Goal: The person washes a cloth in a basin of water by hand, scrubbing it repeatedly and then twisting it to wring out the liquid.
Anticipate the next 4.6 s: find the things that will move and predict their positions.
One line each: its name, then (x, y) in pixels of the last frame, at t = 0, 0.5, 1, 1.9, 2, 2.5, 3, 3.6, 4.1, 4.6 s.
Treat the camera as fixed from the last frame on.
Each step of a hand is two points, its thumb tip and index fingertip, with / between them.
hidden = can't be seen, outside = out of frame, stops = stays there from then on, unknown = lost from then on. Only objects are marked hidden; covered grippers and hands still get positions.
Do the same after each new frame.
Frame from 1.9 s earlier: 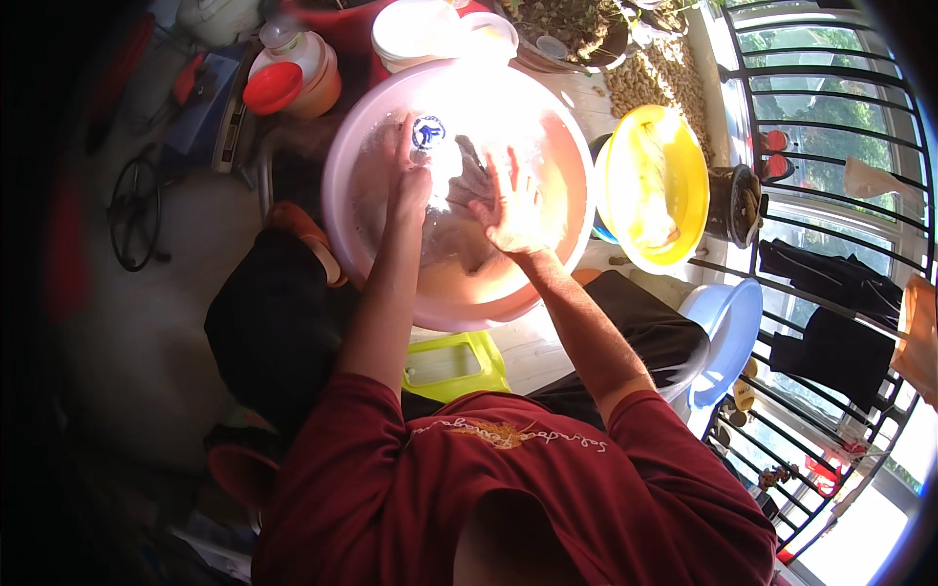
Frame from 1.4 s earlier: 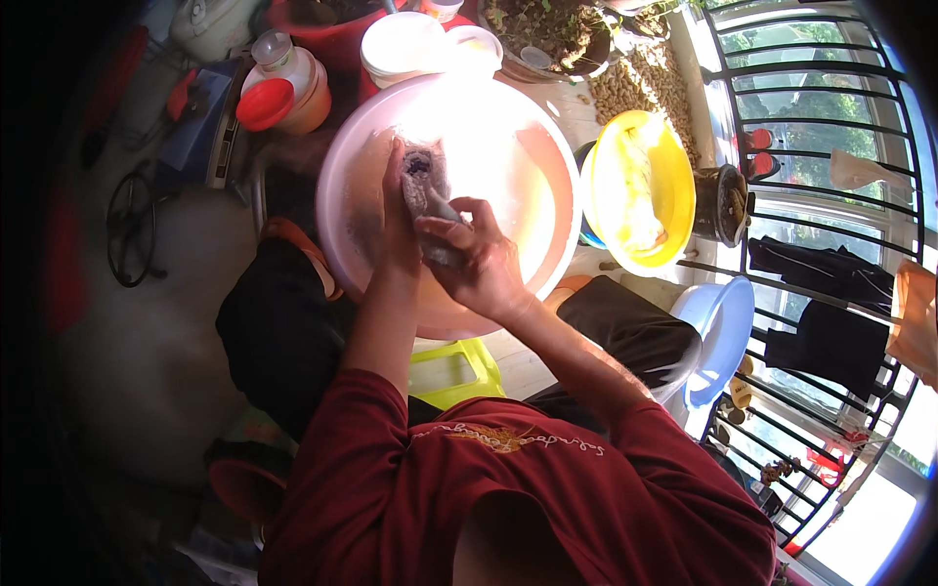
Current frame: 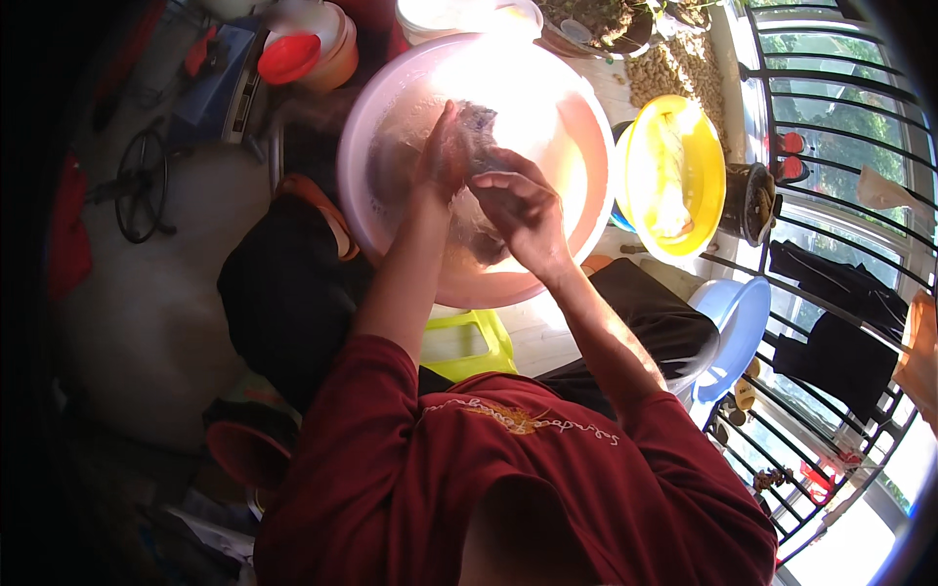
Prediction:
wet grey-white cloth with blue logo: (478, 154) (480, 163) (468, 150) (475, 168) (493, 159) (478, 174) (472, 178) (489, 165) (479, 189) (462, 171)
left hand: (453, 101)/(486, 108) (465, 129)/(474, 139) (454, 123)/(424, 95) (457, 126)/(473, 135) (466, 133)/(485, 136) (453, 121)/(444, 120) (453, 129)/(474, 126) (468, 119)/(460, 102) (444, 123)/(462, 126) (448, 144)/(467, 132)
right hand: (489, 204)/(483, 185) (456, 167)/(479, 145) (497, 178)/(511, 135) (450, 173)/(473, 149) (470, 155)/(488, 144) (487, 180)/(499, 154) (452, 205)/(472, 162) (513, 146)/(524, 134) (488, 184)/(486, 148) (454, 196)/(469, 158)

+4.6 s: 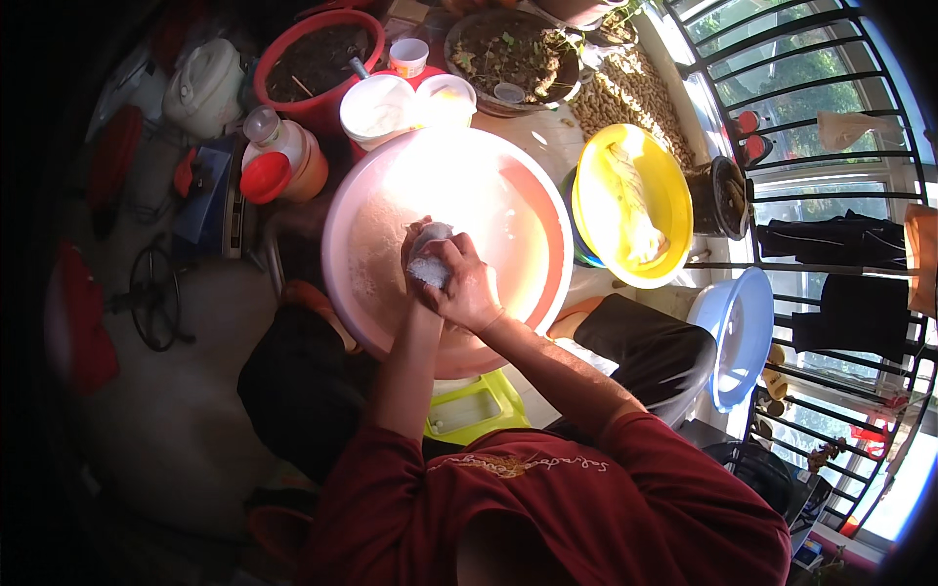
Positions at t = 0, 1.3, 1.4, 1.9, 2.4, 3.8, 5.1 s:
wet grey-white cloth with blue logo: (431, 259) (435, 253) (440, 251) (461, 258) (453, 270) (451, 270) (460, 264)
left hand: (414, 237)/(428, 222) (412, 239)/(433, 221) (410, 235)/(434, 219) (435, 226)/(434, 212) (418, 225)/(425, 218) (414, 214)/(429, 214) (416, 213)/(432, 210)
right hand: (427, 284)/(430, 248) (421, 309)/(417, 281) (418, 292)/(423, 263) (470, 216)/(475, 217) (464, 257)/(454, 241) (452, 256)/(451, 237) (466, 252)/(463, 227)

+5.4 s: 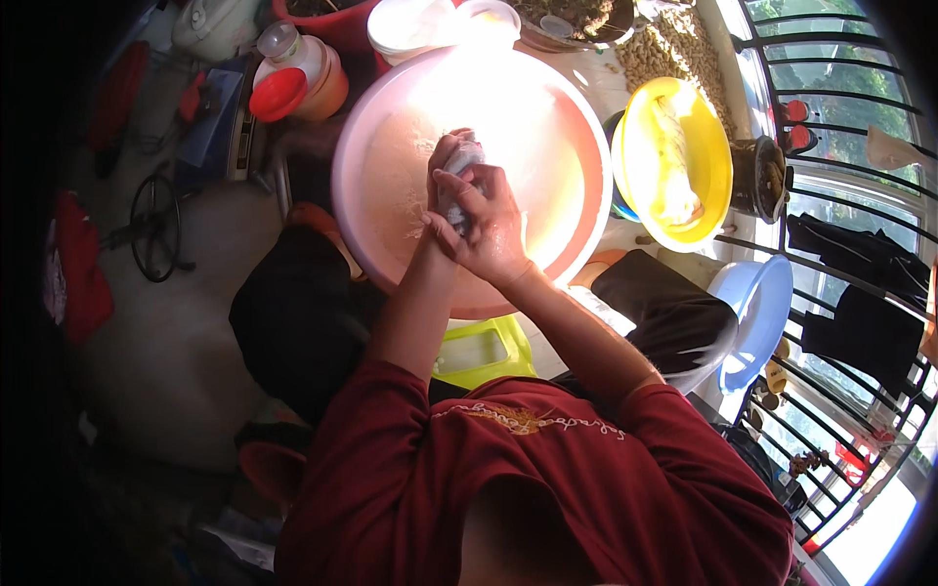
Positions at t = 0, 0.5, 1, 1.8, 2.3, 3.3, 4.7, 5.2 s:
wet grey-white cloth with blue logo: (460, 182) (489, 188) (481, 191) (513, 190) (486, 217) (475, 202) (477, 197) (464, 196)
left hand: (459, 147)/(471, 144) (457, 134)/(468, 132) (463, 140)/(477, 134) (449, 140)/(473, 146) (518, 182)/(506, 201) (438, 146)/(450, 163) (449, 157)/(438, 158) (447, 143)/(474, 146)
right hand: (431, 220)/(443, 178) (520, 148)/(530, 144) (476, 202)/(476, 176) (563, 134)/(546, 141) (537, 169)/(544, 158) (500, 187)/(502, 162) (502, 200)/(503, 173) (433, 223)/(468, 168)

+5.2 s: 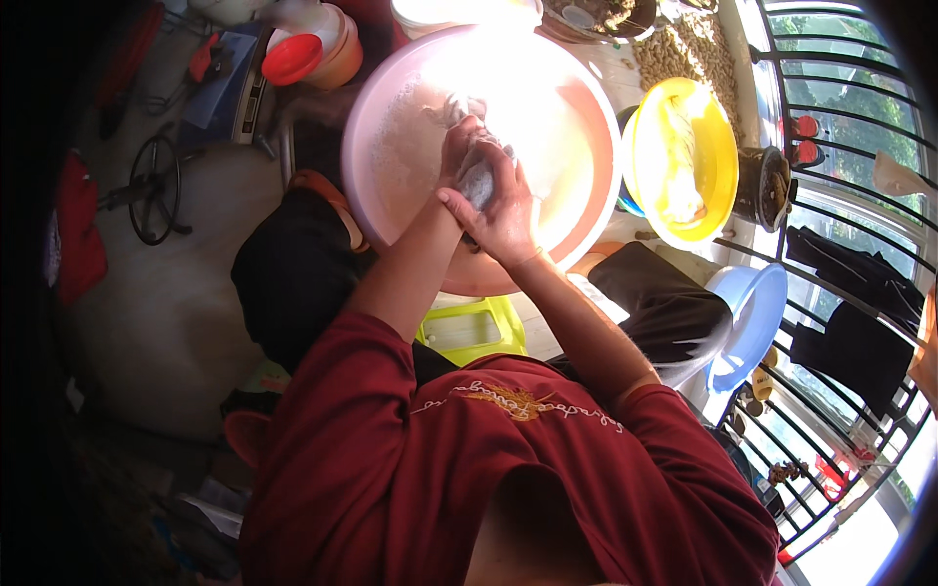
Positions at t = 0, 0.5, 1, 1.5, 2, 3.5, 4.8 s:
left hand: (462, 119)/(489, 124) (462, 120)/(457, 111) (468, 110)/(485, 122) (468, 126)/(486, 122) (463, 136)/(442, 121) (468, 124)/(484, 131) (454, 121)/(479, 123)
right hand: (442, 196)/(483, 144) (491, 169)/(536, 133) (481, 212)/(474, 174) (501, 137)/(504, 142) (512, 187)/(509, 164) (475, 216)/(464, 186) (479, 220)/(458, 201)

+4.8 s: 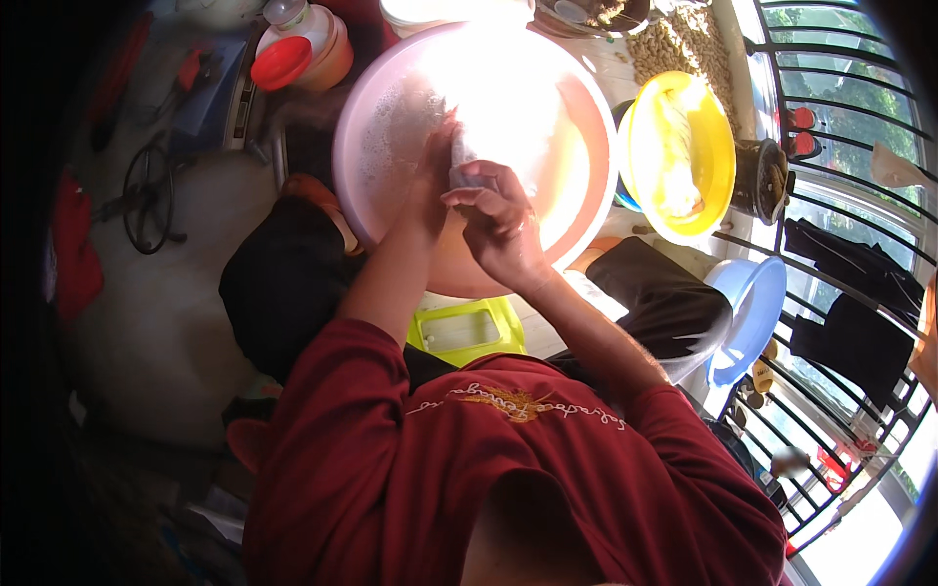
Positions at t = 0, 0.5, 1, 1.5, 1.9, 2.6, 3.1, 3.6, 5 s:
wet grey-white cloth with blue logo: (467, 168) (478, 155) (475, 133) (455, 182) (480, 161) (478, 172) (457, 169) (481, 164) (477, 172)
left hand: (444, 121)/(469, 121) (459, 123)/(476, 126) (440, 126)/(478, 130) (443, 121)/(472, 126) (448, 123)/(470, 123) (439, 116)/(453, 123) (438, 128)/(460, 128) (443, 100)/(447, 88) (427, 107)/(414, 96)
right hand: (473, 221)/(450, 203) (461, 151)/(469, 141) (486, 148)/(498, 111) (441, 268)/(426, 218) (468, 153)/(484, 146) (490, 162)/(487, 140) (428, 197)/(454, 156) (502, 165)/(522, 127) (493, 170)/(510, 144)

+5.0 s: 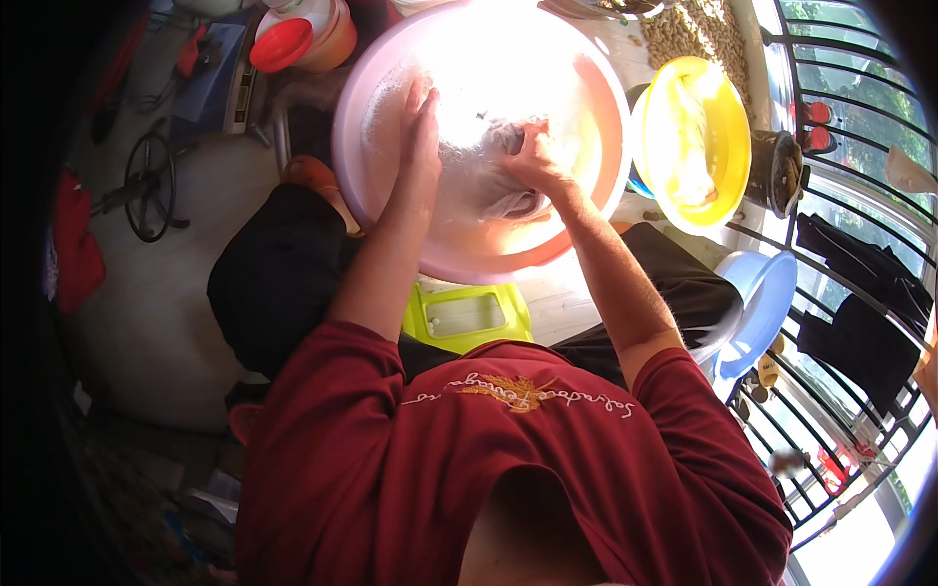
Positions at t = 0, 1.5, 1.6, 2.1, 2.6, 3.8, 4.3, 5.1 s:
wet grey-white cloth with blue logo: (487, 154) (455, 145) (441, 146) (475, 150) (470, 148) (470, 149) (453, 148) (460, 131)
left hand: (435, 86)/(422, 76) (422, 77)/(464, 80) (438, 85)/(459, 80) (456, 90)/(467, 95) (435, 82)/(458, 82) (441, 87)/(464, 93) (443, 108)/(464, 101) (425, 86)/(445, 87)
right hand: (503, 152)/(522, 126) (474, 184)/(448, 143) (440, 203)/(429, 163) (479, 113)/(489, 122) (478, 147)/(487, 107) (485, 159)/(487, 124) (430, 151)/(448, 124) (478, 154)/(467, 114)

